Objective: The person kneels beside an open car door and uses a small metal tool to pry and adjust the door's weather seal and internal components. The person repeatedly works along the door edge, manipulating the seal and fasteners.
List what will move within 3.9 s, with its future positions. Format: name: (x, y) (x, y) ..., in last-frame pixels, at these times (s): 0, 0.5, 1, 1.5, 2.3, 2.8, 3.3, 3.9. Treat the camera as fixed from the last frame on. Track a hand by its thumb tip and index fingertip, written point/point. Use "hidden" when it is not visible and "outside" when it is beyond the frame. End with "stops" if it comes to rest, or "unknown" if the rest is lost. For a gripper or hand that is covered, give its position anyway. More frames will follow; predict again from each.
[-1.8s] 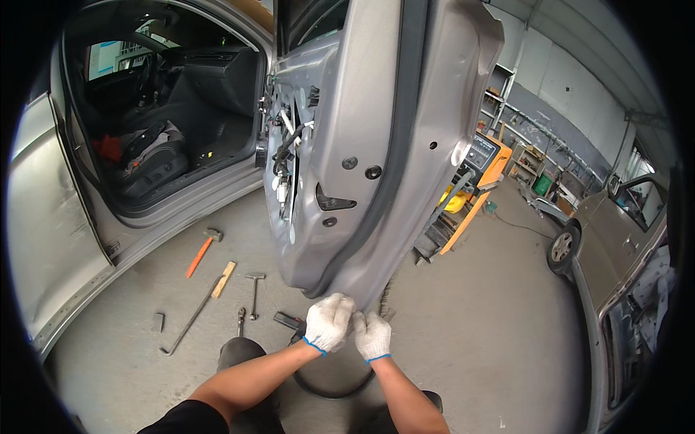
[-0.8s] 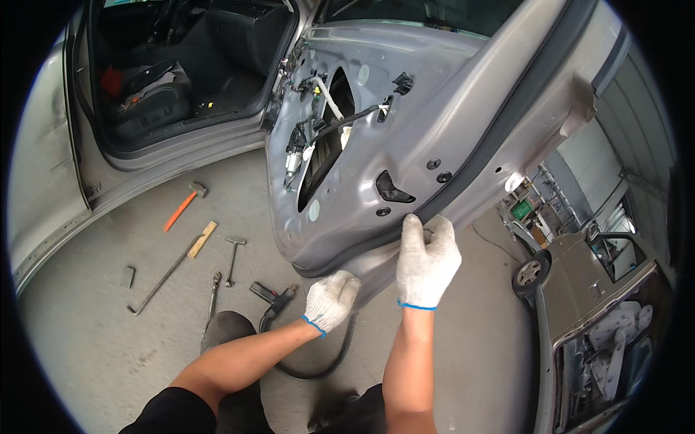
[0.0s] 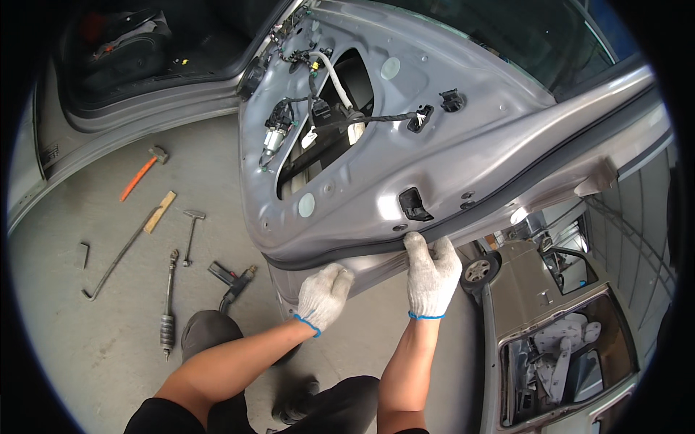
silver car door: (424, 146) (417, 161) (426, 175) (429, 175) (429, 176) (421, 161) (369, 120) (359, 111)
left hand: (345, 273)/(344, 277) (374, 268)/(378, 280) (407, 249)/(404, 261) (413, 256)/(411, 269) (414, 260)/(415, 271) (397, 269)/(401, 273) (320, 300)/(318, 305) (317, 308)/(313, 305)
right hand: (413, 233)/(415, 249) (419, 242)/(424, 260) (424, 248)/(425, 254) (420, 246)/(426, 243) (430, 253)/(433, 249) (413, 247)/(414, 255) (434, 229)/(466, 206) (458, 205)/(499, 184)

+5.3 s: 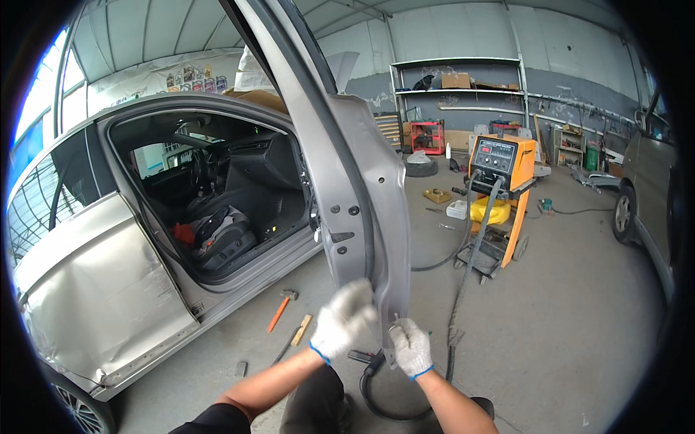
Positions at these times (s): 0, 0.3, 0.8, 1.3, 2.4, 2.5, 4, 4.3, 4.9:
small metal hex key: (397, 321) (401, 318) (400, 326) (398, 328) (402, 366) (404, 366) hidden hidden hidden
left hand: (371, 312)/(359, 280) (349, 158)/(299, 133) (349, 151)/(304, 124) (345, 154)/(305, 119) (360, 373)/(361, 369) (359, 373)/(359, 370) (376, 364)/(375, 361) (374, 357)/(376, 357) (378, 355)/(375, 356)
right hand: (395, 328)/(393, 326) (399, 326)/(400, 323) (400, 332)/(401, 329) (400, 334)/(402, 330) (406, 366)/(408, 364) (409, 367)/(411, 365) (451, 372)/(455, 372) stops

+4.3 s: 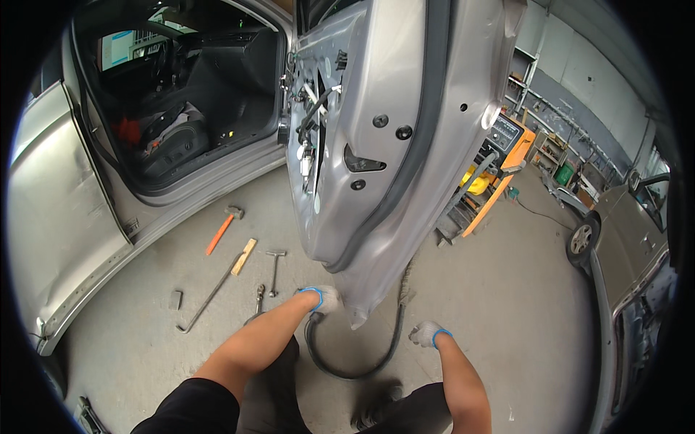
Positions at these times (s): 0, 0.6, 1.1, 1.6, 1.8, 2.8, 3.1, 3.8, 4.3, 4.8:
small metal hex key: hidden hidden (403, 332) (402, 330) (403, 330) (407, 328) (420, 295) (405, 295) (391, 295) (370, 280)
left hand: (331, 309)/(332, 307) (338, 309)/(332, 307) (338, 302)/(332, 301) (336, 300)/(333, 278) (335, 297)/(329, 274) (341, 307)/(336, 308) (344, 317)/(340, 319) (381, 298)/(386, 297) (385, 309)/(393, 299) (369, 316)/(376, 307)
right hand: (410, 339)/(413, 340) (407, 338)/(411, 337) (410, 338)/(410, 336) (408, 339)/(410, 337) (408, 338)/(409, 337) (410, 331)/(413, 331) (420, 297)/(424, 299) (382, 307)/(389, 307) (391, 302)/(392, 296) (376, 290)/(379, 283)

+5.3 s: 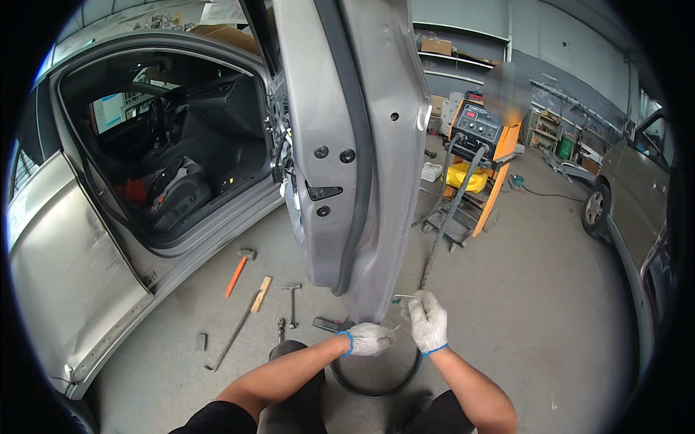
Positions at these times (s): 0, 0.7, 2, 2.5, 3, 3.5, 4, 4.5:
silver car door: (331, 130) (331, 130) (328, 127) (284, 134) (292, 139) stops
small metal hex key: (405, 296) hidden hidden hidden (438, 263) (403, 301) (378, 339) (368, 338)
small metal hex key: (394, 329) hidden (422, 284) (390, 285) (394, 315) (380, 330) (355, 320) (348, 315)
left hand: (388, 341)/(389, 341) (390, 310)/(387, 314) (407, 278)/(409, 265) (378, 284)/(370, 279) (388, 322)/(380, 315) (383, 337)/(381, 331) (371, 326)/(369, 335) (365, 321)/(364, 330)
right hand: (413, 300)/(409, 296) (400, 312)/(399, 309) (394, 316)/(399, 322) (393, 317)/(399, 318) (432, 269)/(425, 268) (403, 308)/(402, 300) (377, 346)/(379, 336) (371, 347)/(374, 338)

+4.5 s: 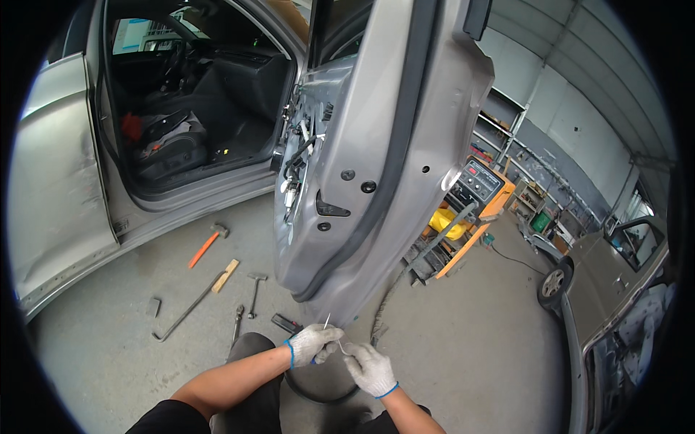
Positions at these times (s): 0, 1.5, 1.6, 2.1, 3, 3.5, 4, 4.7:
silver car door: (354, 155) (336, 149) (337, 150) (336, 150) (346, 155) stops
small metal hex key: (342, 348) (408, 184) (409, 185) (407, 184) (413, 183) (407, 181) (408, 180) (413, 183)
small metal hex key: (327, 322) (340, 364) (340, 364) (339, 364) (344, 364) (341, 361) (341, 357) (346, 363)
left hand: (342, 332)/(339, 340) (349, 374)/(338, 360) (349, 375)/(338, 360) (348, 374)/(340, 360) (352, 373)/(345, 361) (350, 371)/(342, 358) (349, 367)/(341, 355) (353, 372)/(346, 359)
right hand: (344, 357)/(348, 349) (396, 210)/(406, 214) (398, 211)/(408, 215) (402, 205)/(409, 212) (407, 198)/(414, 208) (402, 197)/(408, 208) (397, 193)/(407, 203) (413, 203)/(421, 208)

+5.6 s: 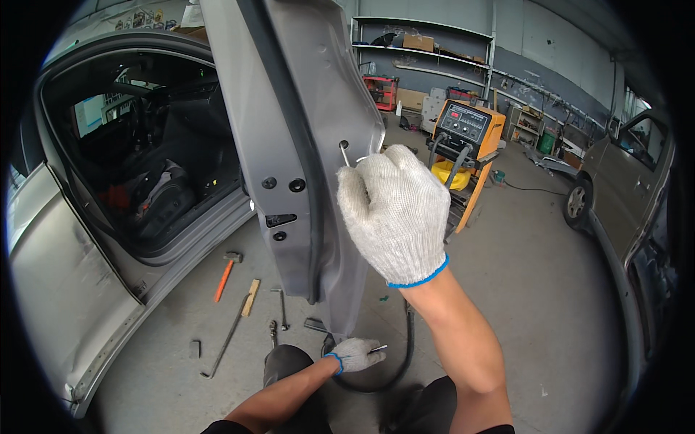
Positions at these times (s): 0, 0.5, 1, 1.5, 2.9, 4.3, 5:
silver car door: (282, 155) (258, 151) (237, 149) (264, 151) (308, 150) stops
right hand: (352, 172)/(366, 178) (339, 171)/(355, 186) (331, 172)/(331, 189) (332, 175)/(342, 195) (360, 162)/(381, 169) (367, 167)/(379, 164) (346, 181)/(364, 197)

